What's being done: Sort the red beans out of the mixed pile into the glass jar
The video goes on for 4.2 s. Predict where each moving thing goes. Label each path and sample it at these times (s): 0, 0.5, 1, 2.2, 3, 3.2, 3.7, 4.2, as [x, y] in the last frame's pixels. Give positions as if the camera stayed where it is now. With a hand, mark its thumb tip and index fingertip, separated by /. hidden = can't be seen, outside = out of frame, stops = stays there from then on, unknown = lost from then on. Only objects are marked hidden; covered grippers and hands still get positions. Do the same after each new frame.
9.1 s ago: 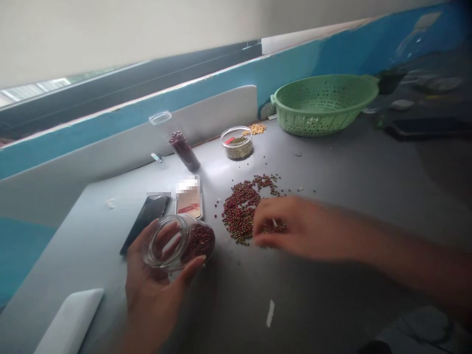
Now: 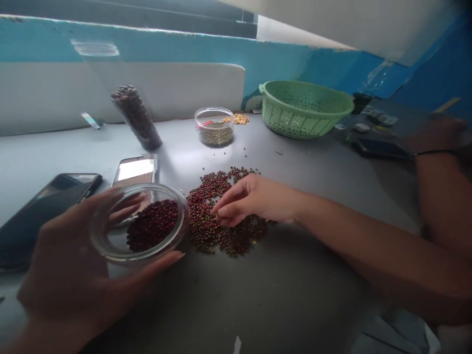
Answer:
glass jar with red beans: hidden hidden [152, 226] hidden [176, 223] [175, 223] [177, 225] [180, 224]
right hand: [216, 217]/[212, 214] [221, 221]/[209, 211] [213, 203]/[208, 199] [234, 197]/[207, 169] [192, 186]/[162, 154] [198, 195]/[160, 156] [205, 211]/[136, 178] [202, 185]/[184, 133]

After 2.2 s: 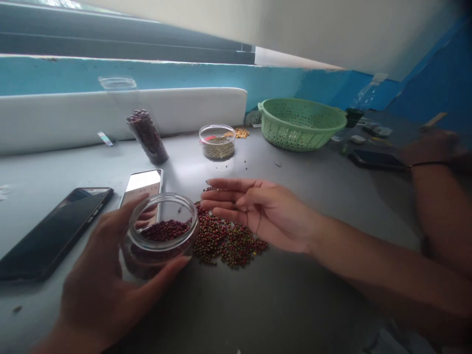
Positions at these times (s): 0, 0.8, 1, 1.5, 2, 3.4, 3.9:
glass jar with red beans: hidden [183, 234] [183, 234] [184, 237] [187, 235] [181, 245] [182, 243]
right hand: [236, 210]/[211, 185] [199, 202]/[175, 175] [205, 209]/[174, 176] [210, 223]/[155, 196] [207, 200]/[193, 155] [194, 230]/[176, 228] [193, 233]/[182, 225]

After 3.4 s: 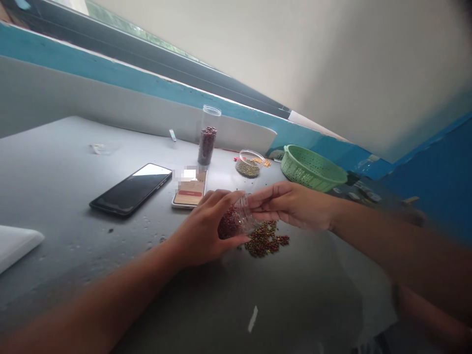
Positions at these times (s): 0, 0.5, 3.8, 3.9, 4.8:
glass jar with red beans: [235, 219] [235, 218] hidden [187, 219] [196, 227]
right hand: [257, 209]/[246, 204] [252, 211]/[245, 205] [237, 199]/[231, 193] [222, 204]/[217, 195] [216, 199]/[213, 196]

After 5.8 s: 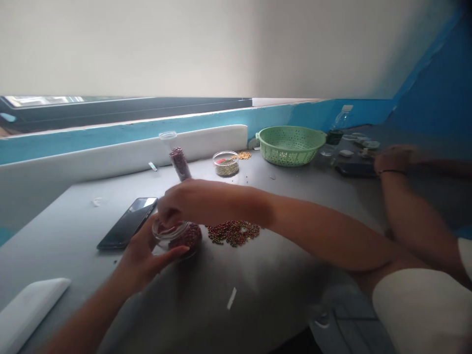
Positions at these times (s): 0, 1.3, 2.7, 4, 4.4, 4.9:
left hand: [185, 245]/[175, 215] [244, 290]/[242, 293] [254, 258]/[260, 251] [257, 270]/[258, 260] [255, 274]/[257, 262] [252, 265]/[258, 256]
right hand: [167, 219]/[172, 224] [232, 225]/[228, 230] [204, 189]/[225, 198] [192, 191]/[193, 193] [206, 222]/[207, 216] [232, 216]/[228, 217]

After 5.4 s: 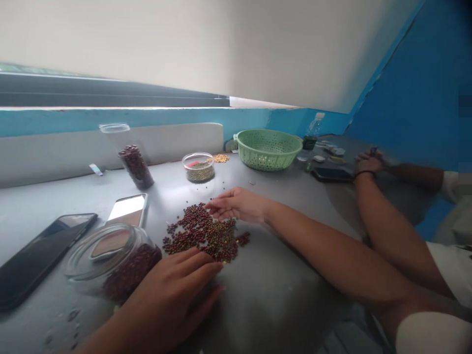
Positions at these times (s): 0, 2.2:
glass jar with red beans: [116, 264] [195, 207]
left hand: [216, 283]/[226, 273] [220, 215]/[195, 183]
right hand: [211, 206]/[207, 210] [249, 163]/[227, 166]

